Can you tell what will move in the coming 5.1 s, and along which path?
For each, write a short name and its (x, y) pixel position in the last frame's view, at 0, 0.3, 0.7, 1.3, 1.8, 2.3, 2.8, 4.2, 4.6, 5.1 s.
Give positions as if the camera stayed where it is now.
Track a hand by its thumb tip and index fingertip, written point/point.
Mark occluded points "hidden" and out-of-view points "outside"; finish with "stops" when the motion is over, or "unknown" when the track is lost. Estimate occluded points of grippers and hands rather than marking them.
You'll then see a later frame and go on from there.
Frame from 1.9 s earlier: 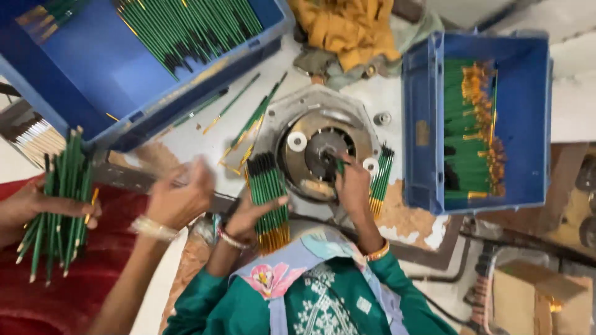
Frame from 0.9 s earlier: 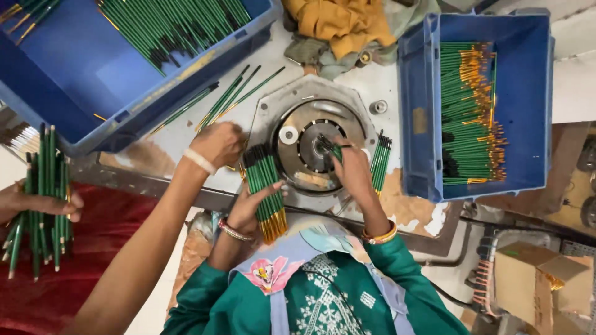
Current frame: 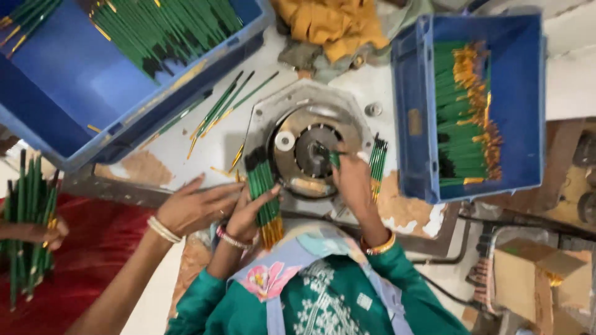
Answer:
small bunch of green paintbrushes: (332, 156) (329, 157) (324, 180) (330, 155) (318, 179) (330, 161) (334, 161) (356, 157) (376, 177) (328, 159)
left hand: (274, 192)/(272, 182) (274, 193)/(274, 186) (294, 204)/(291, 193) (282, 196)/(280, 179) (290, 205)/(286, 196) (281, 197)/(283, 193) (282, 201)/(280, 192) (282, 205)/(281, 195) (279, 192)/(280, 188) (276, 195)/(278, 186)
right hand: (333, 165)/(337, 155) (330, 168)/(328, 152) (321, 177)/(325, 167) (330, 164)/(334, 148) (304, 183)/(309, 169) (339, 174)/(340, 160) (336, 169)/(336, 152) (339, 161)/(341, 145) (347, 177)/(352, 169) (328, 168)/(330, 151)

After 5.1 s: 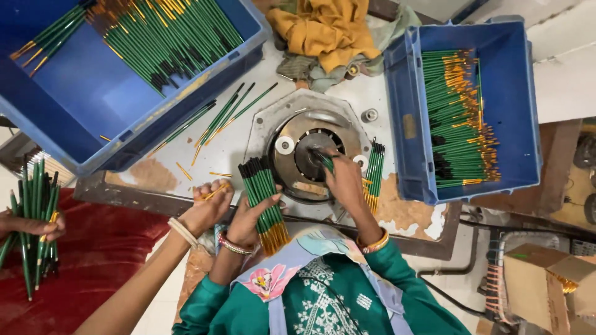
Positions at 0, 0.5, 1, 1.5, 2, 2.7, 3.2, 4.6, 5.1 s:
large bundle of green paintbrushes: (264, 203) (267, 196) (266, 203) (270, 203) (268, 202) (277, 196) (267, 200) (264, 206) (270, 207)
small bunch of green paintbrushes: (325, 161) (358, 181) (327, 162) (345, 178) (332, 163) (309, 193) (330, 164) (333, 164) (341, 171)
left hand: (275, 198)/(277, 189) (280, 191)/(279, 186) (278, 199)/(275, 187) (289, 205)/(285, 196) (281, 199)/(281, 190) (295, 206)/(290, 197) (278, 196)/(278, 185) (277, 194)/(281, 188) (282, 195)/(278, 191)
right hand: (325, 170)/(327, 153) (331, 184)/(334, 176) (328, 172)/(328, 152) (329, 173)/(332, 158) (336, 166)/(338, 150) (302, 196)/(306, 178) (333, 172)/(337, 151) (335, 171)/(339, 153) (345, 180)/(345, 160)

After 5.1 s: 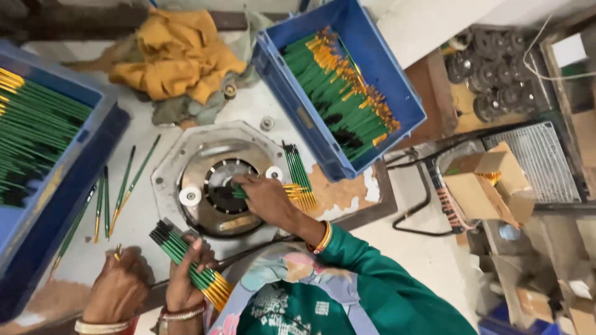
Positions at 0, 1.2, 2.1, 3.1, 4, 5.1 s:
large bundle of green paintbrushes: (191, 263) outside outside outside outside (61, 242)
small bunch of green paintbrushes: (238, 192) (344, 123) (337, 126) hidden hidden hidden
left hand: (198, 245)/(193, 243) outside outside outside outside (3, 244)/outside
right hand: (248, 196)/(236, 180) (336, 122)/(340, 121) (326, 123)/(331, 125) (316, 81)/(321, 87) (316, 117)/(322, 120) (151, 170)/(116, 181)

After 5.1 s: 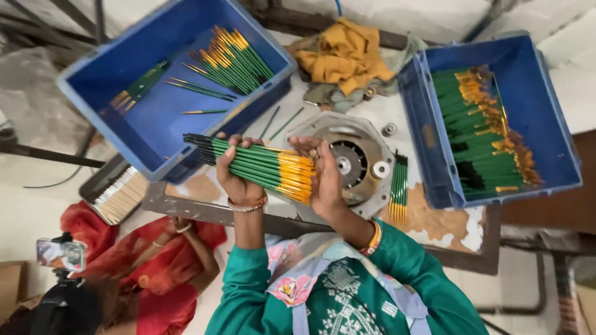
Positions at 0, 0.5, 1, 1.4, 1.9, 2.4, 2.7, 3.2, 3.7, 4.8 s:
large bundle of green paintbrushes: (256, 166) (312, 220) (308, 232) (298, 229) (288, 235) (291, 235) (300, 234) (287, 237) stops
small bunch of green paintbrushes: hidden hidden hidden hidden hidden (346, 179) (321, 217) (351, 174) (349, 179) (350, 180)
left hand: (233, 151)/(222, 136) (321, 207)/(321, 198) (317, 217)/(315, 196) (312, 218)/(306, 202) (291, 216)/(291, 211) (300, 224)/(295, 205) (317, 233)/(310, 201) (284, 215)/(286, 209) (299, 223)/(293, 201) (295, 222)/(292, 216)
right hand: (326, 142)/(301, 141) (329, 147)/(321, 145) (290, 194)/(284, 192) (318, 210)/(325, 202) (373, 182)/(363, 175) (345, 179)/(342, 176) (319, 217)/(329, 208) (351, 176)/(353, 171) (348, 176)/(347, 174) (352, 186)/(349, 176)

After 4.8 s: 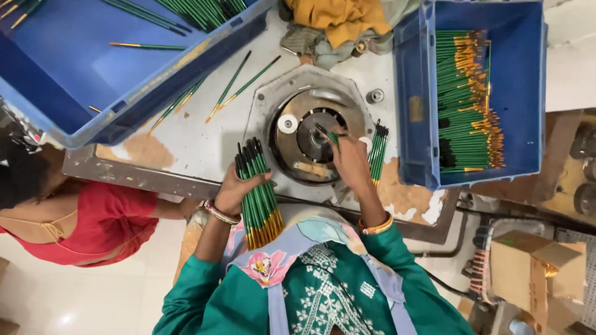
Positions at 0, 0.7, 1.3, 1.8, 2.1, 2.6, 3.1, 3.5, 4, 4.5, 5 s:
large bundle of green paintbrushes: (258, 194) (249, 181) (260, 189) (259, 182) (259, 189) (263, 188) (251, 181) (255, 191) (277, 187) (255, 191) (258, 186)
small bunch of green paintbrushes: (331, 138) (398, 148) (338, 142) (378, 140) (336, 140) (337, 145) (394, 140) (334, 139) (303, 183) (355, 148) (336, 148)
left hand: (266, 177)/(263, 169) (257, 159)/(251, 147) (268, 178)/(265, 160) (274, 165)/(266, 160) (265, 170)/(263, 165) (276, 175)/(270, 153) (264, 159)/(256, 153) (261, 174)/(258, 162) (292, 193)/(291, 161) (261, 168)/(260, 166) (269, 180)/(266, 166)
right hand: (332, 145)/(331, 134) (384, 137)/(384, 133) (339, 147)/(343, 137) (363, 140)/(359, 144) (338, 148)/(339, 132) (339, 146)/(335, 133) (375, 135)/(376, 136) (337, 144)/(341, 135) (298, 186)/(300, 165) (353, 156)/(356, 146) (336, 148)/(336, 134)

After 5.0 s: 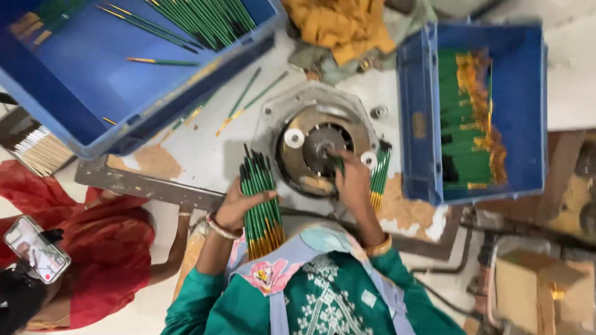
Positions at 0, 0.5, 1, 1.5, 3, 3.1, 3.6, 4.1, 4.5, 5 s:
large bundle of green paintbrushes: (261, 203) (259, 200) (261, 206) (281, 194) (261, 208) (265, 208) (267, 204) (265, 206) (261, 206) (276, 208)
small bunch of green paintbrushes: (336, 163) (389, 151) (332, 155) (313, 191) (387, 167) (338, 154) (343, 171) (385, 153) (334, 152) (316, 185)
left hand: (272, 196)/(268, 183) (275, 185)/(265, 176) (266, 191)/(264, 180) (294, 204)/(289, 174) (267, 189)/(263, 182) (270, 190)/(268, 184) (280, 192)/(271, 165) (280, 196)/(273, 182) (267, 188)/(265, 179) (292, 202)/(286, 187)
right hand: (336, 163)/(336, 149) (370, 148)/(371, 147) (335, 159)/(338, 150) (309, 190)/(311, 173) (369, 157)/(370, 155) (346, 163)/(350, 152) (339, 169)/(338, 158) (366, 151)/(377, 152) (335, 164)/(340, 146) (315, 182)/(316, 172)

